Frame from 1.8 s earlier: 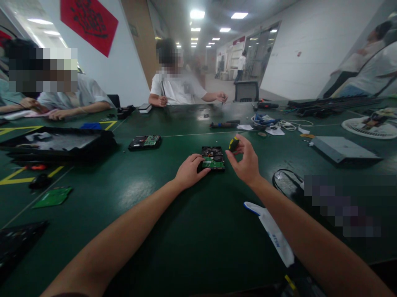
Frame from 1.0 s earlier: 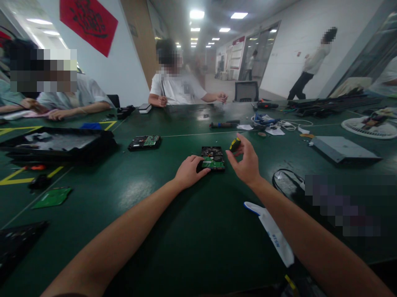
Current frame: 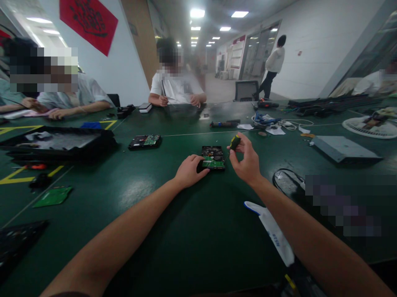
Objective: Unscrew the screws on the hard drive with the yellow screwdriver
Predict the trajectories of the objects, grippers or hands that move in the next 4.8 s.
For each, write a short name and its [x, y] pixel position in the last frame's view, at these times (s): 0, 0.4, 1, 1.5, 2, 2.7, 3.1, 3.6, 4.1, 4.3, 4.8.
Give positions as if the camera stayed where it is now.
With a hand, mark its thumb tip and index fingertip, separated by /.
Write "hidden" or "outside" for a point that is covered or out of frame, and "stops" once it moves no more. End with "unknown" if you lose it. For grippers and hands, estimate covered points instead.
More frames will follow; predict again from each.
right hand: [232, 151]/[238, 132] [231, 152]/[237, 134] [232, 151]/[238, 133] [232, 151]/[238, 133] [232, 151]/[238, 134] [232, 151]/[237, 134] [231, 151]/[237, 135] [232, 151]/[236, 134] [231, 150]/[235, 135] [233, 147]/[233, 134] [232, 141]/[232, 136]

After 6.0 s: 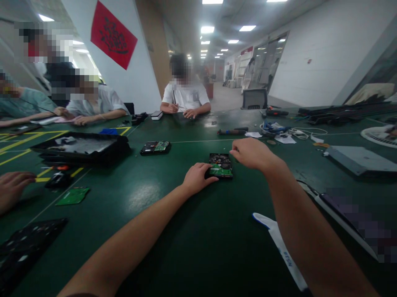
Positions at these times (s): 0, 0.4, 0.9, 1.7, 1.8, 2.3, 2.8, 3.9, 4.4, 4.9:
right hand: [233, 151]/[235, 153] [236, 153]/[236, 154] [234, 156]/[231, 155] [232, 152]/[229, 151] [229, 151]/[231, 150] [223, 146]/[225, 148] [231, 143]/[225, 150] [230, 136]/[232, 145] stops

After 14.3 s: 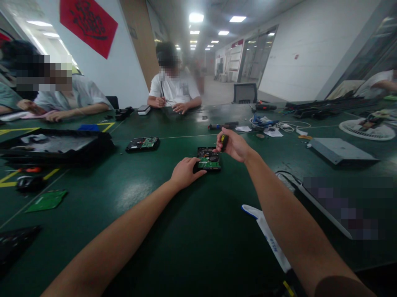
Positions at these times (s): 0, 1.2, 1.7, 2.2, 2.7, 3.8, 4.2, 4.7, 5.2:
left hand: [206, 170]/[201, 161] [205, 171]/[201, 161] [206, 169]/[201, 161] [201, 159]/[199, 163] [196, 160]/[200, 160] [203, 171]/[202, 160] stops
right hand: [222, 128]/[220, 139] [219, 134]/[219, 141] [220, 136]/[219, 140] [221, 133]/[218, 139] [223, 131]/[218, 140] [223, 130]/[220, 139] [221, 129]/[222, 138] [217, 134]/[218, 141] [215, 137]/[216, 140]

